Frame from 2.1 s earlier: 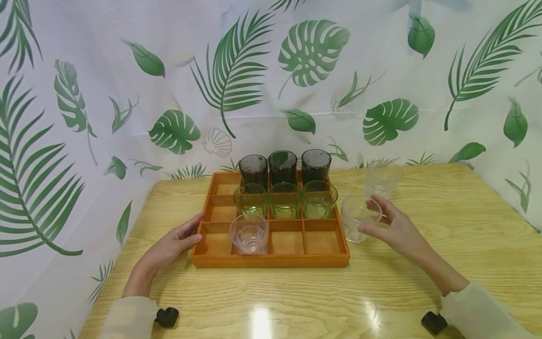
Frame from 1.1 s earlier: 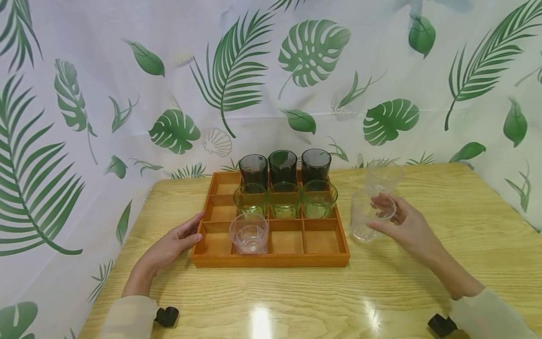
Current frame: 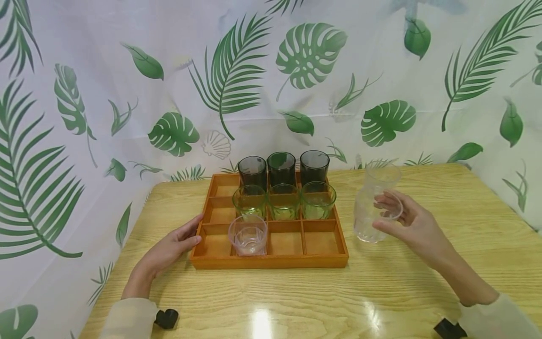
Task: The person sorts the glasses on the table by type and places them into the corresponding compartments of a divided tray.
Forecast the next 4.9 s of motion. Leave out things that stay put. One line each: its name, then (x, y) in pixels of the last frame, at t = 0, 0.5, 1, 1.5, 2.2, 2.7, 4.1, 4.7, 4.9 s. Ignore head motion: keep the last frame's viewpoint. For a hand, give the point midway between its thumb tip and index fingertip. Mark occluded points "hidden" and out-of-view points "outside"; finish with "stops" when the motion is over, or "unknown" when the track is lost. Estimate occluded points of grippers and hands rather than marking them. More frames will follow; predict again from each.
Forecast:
clear faceted glass: (377, 214) (364, 217) (349, 218) (331, 221) (302, 224) (288, 225) (287, 234) stops
right hand: (377, 202) (366, 204) (352, 205) (335, 209) (309, 213) (295, 214) (298, 225) (330, 210) (343, 207)

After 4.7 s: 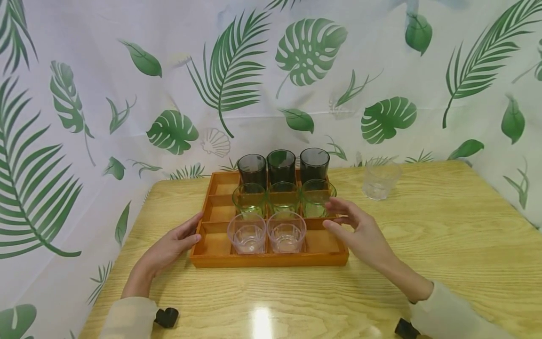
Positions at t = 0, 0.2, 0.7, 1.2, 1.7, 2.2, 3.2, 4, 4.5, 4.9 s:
clear faceted glass: (381, 181) (381, 181) (381, 181) (381, 181) (381, 181) (381, 181) (381, 181) (386, 185) (397, 194) (402, 203)
right hand: (330, 207) (343, 205) (372, 200) (395, 196) (399, 187) (396, 177) (383, 167) (387, 171) (395, 182) (400, 191)

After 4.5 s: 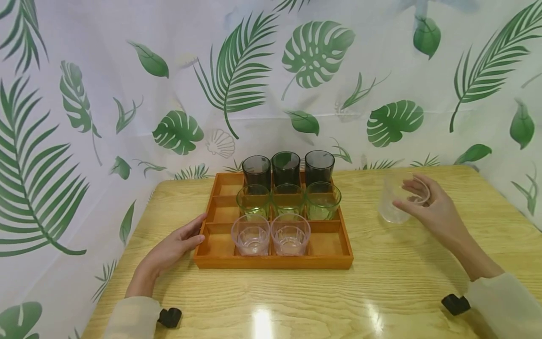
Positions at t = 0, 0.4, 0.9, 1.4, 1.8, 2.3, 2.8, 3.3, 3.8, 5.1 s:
clear faceted glass: (403, 199) (409, 208) (413, 220) (410, 222) (398, 222) (379, 220) (356, 221) (337, 223) (335, 227) (331, 234)
right hand: (401, 186) (406, 195) (410, 206) (406, 207) (394, 208) (377, 205) (355, 205) (338, 210) (335, 215) (334, 224)

